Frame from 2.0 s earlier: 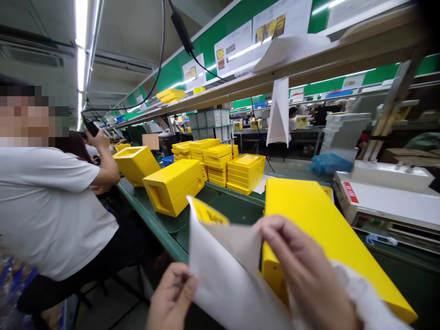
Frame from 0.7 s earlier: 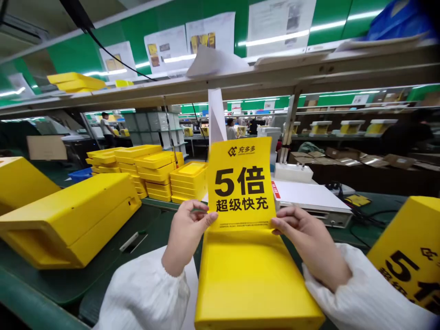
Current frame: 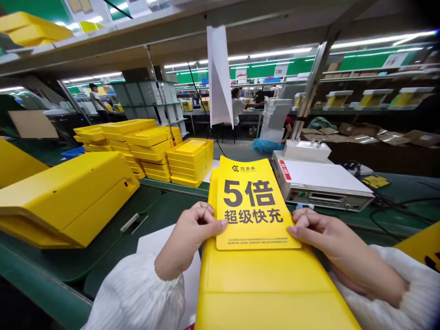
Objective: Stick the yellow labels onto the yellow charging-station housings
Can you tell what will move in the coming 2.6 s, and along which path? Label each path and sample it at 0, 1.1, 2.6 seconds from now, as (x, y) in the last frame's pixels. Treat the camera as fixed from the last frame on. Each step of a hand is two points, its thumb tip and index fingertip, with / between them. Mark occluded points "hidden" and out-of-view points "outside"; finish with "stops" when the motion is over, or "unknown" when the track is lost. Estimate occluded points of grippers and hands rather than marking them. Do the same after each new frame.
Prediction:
left hand: (228, 222)/(208, 230) (229, 221)/(207, 229) (227, 222)/(207, 221)
right hand: (285, 228)/(305, 240) (281, 224)/(301, 236) (281, 227)/(299, 233)

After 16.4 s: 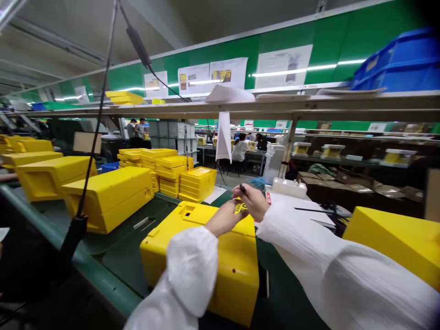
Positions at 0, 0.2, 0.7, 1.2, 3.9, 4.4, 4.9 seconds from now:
yellow printed label: hidden (189, 283) (216, 275) hidden hidden hidden (203, 253)
yellow charging-station housing: (217, 257) (206, 255) (231, 254) (240, 253) hidden (211, 238) (202, 234)
black power cable with plug: (243, 190) (240, 194) (222, 211) (229, 220) hidden hidden (254, 212)
left hand: (228, 199)/(225, 196) (183, 215)/(181, 207) (201, 230)/(208, 216) (213, 233)/(218, 216) unknown
right hand: (235, 191)/(231, 192) (238, 198)/(235, 193) (225, 209)/(222, 210) (231, 217)/(230, 220) unknown

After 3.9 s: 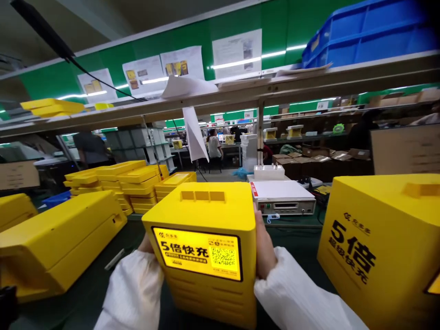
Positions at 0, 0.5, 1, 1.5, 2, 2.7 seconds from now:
yellow charging-station housing: hidden (204, 253) (193, 252) (202, 250) (202, 249) (197, 248)

